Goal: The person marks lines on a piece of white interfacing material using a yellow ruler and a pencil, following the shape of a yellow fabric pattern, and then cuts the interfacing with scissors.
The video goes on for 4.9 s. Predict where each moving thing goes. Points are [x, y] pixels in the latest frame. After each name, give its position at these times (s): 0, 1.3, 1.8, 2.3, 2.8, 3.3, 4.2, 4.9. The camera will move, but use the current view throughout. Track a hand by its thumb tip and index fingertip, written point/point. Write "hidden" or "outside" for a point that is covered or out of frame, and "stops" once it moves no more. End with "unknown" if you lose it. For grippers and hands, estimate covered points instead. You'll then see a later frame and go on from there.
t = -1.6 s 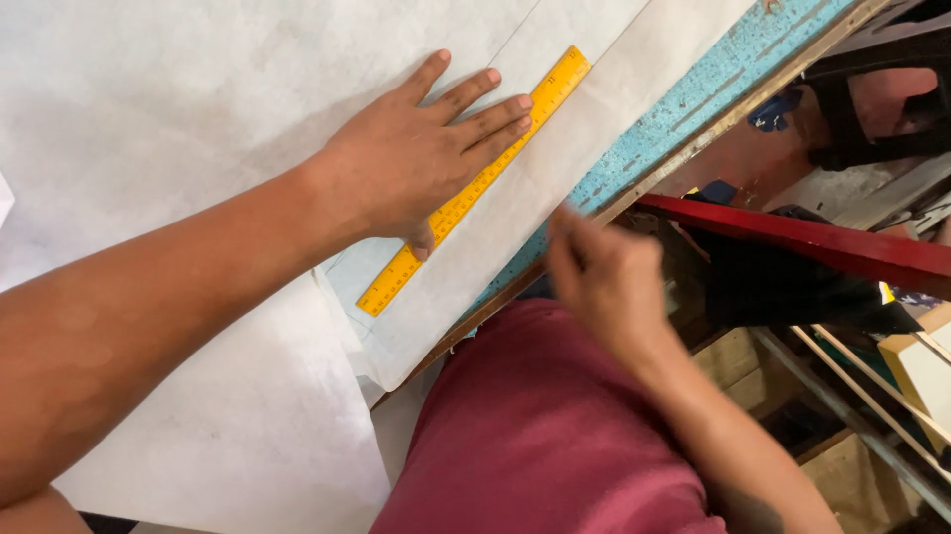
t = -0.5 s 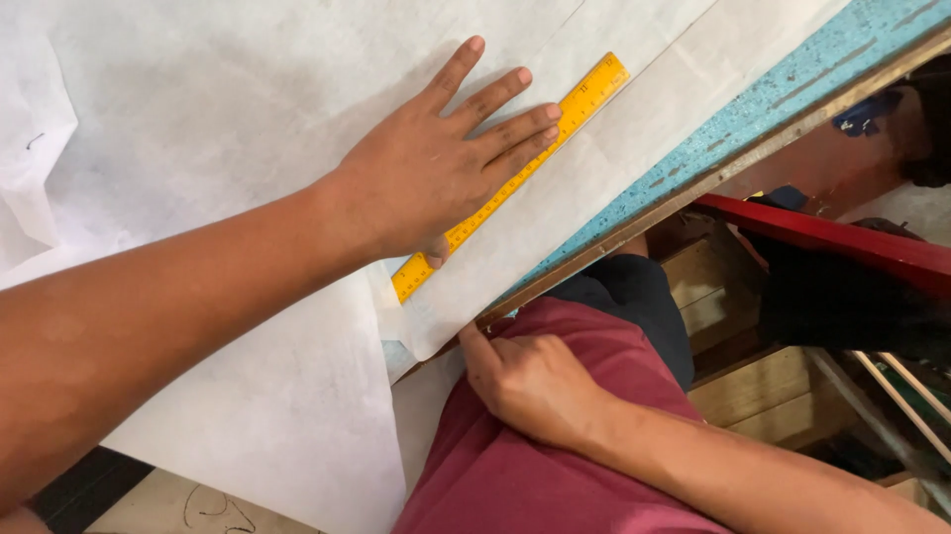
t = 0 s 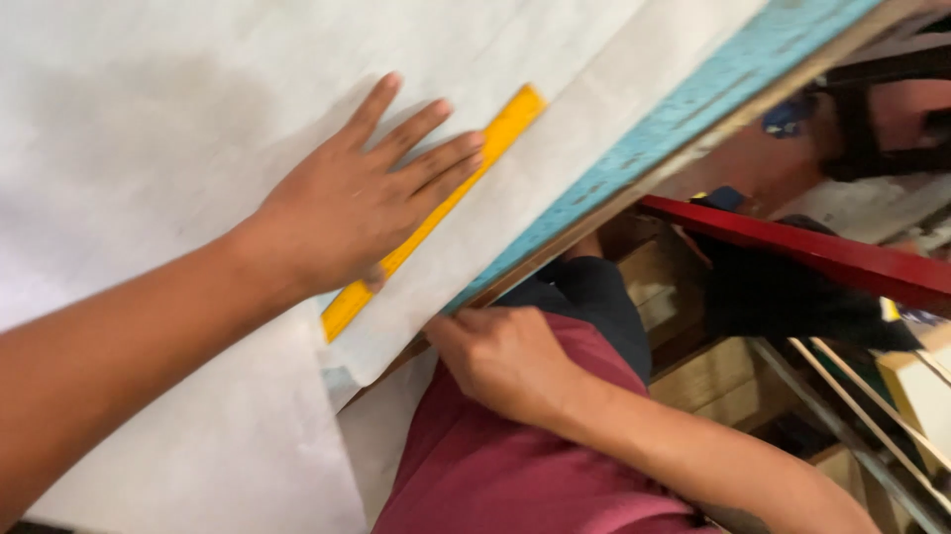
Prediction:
yellow ruler: [435, 215] outside outside hidden hidden hidden hidden hidden
left hand: [374, 287]/[478, 155] outside outside outside outside outside outside outside
right hand: [453, 343]/[441, 337] outside outside outside outside outside outside outside

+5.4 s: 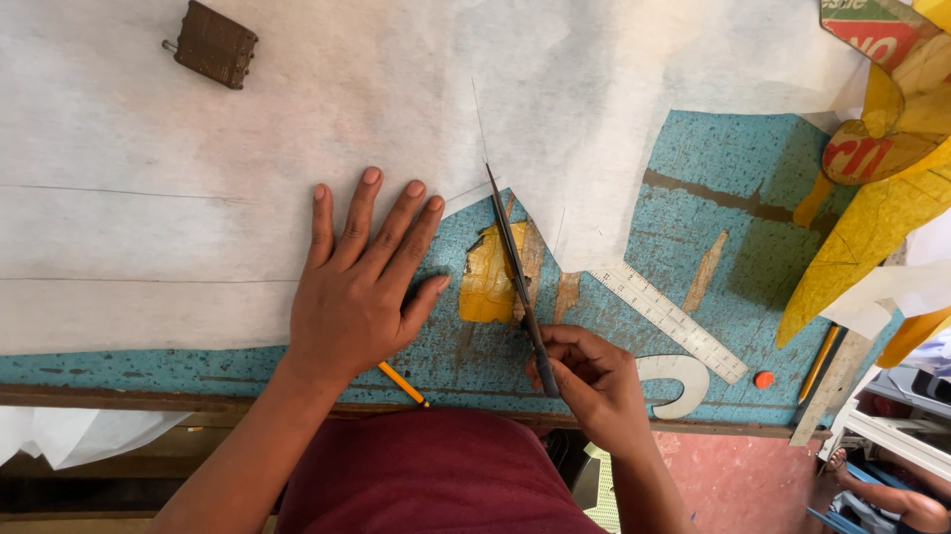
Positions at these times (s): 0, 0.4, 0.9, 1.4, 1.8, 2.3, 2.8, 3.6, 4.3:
left hand: [451, 273]/[441, 201] [450, 275]/[421, 195] [447, 272]/[427, 195] [449, 271]/[429, 195] [449, 274]/[432, 195] [449, 276]/[433, 198] [447, 272]/[431, 198] [446, 267]/[428, 195] [441, 263]/[420, 194]

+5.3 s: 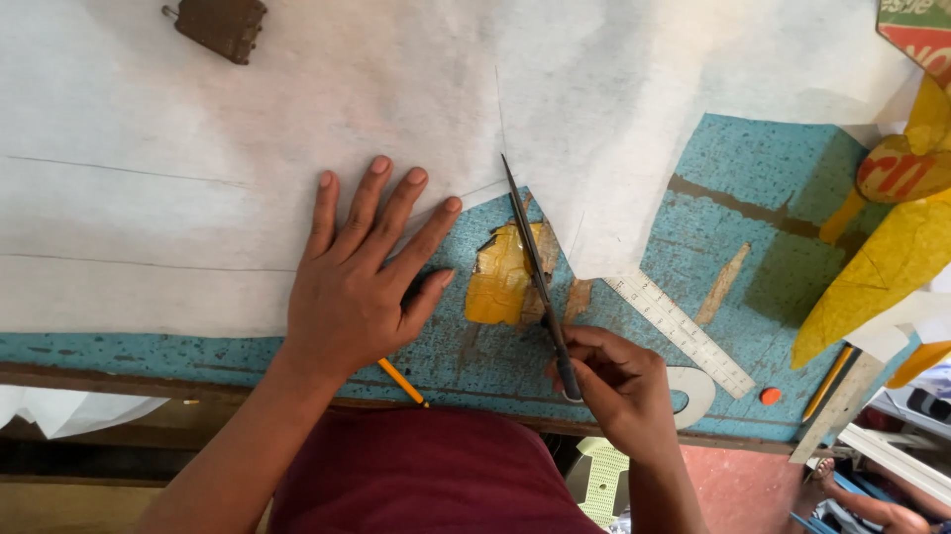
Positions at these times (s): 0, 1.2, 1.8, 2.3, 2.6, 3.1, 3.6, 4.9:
large black scissors: [542, 289] [578, 263] [600, 240] [621, 217] [632, 204] [642, 179] [651, 163] [653, 105]
right hand: [566, 360]/[554, 340] [624, 334]/[610, 304] [664, 301]/[645, 265] [699, 266]/[670, 243] [718, 250]/[685, 222] [738, 215]/[705, 198] [758, 188]/[717, 157] [772, 81]/[702, 76]

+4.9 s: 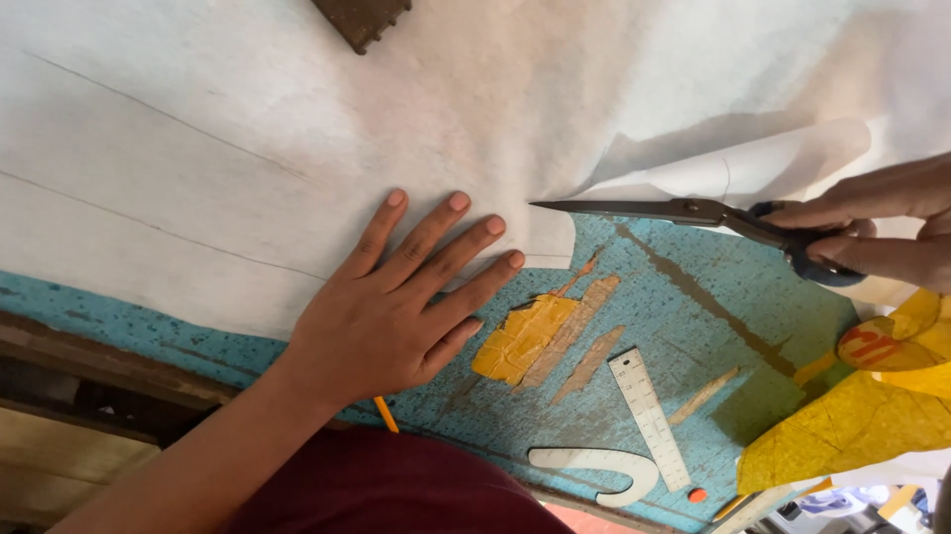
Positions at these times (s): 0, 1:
large black scissors: [706, 215] [686, 208]
right hand: [822, 241]/[761, 209] [792, 234]/[748, 202]

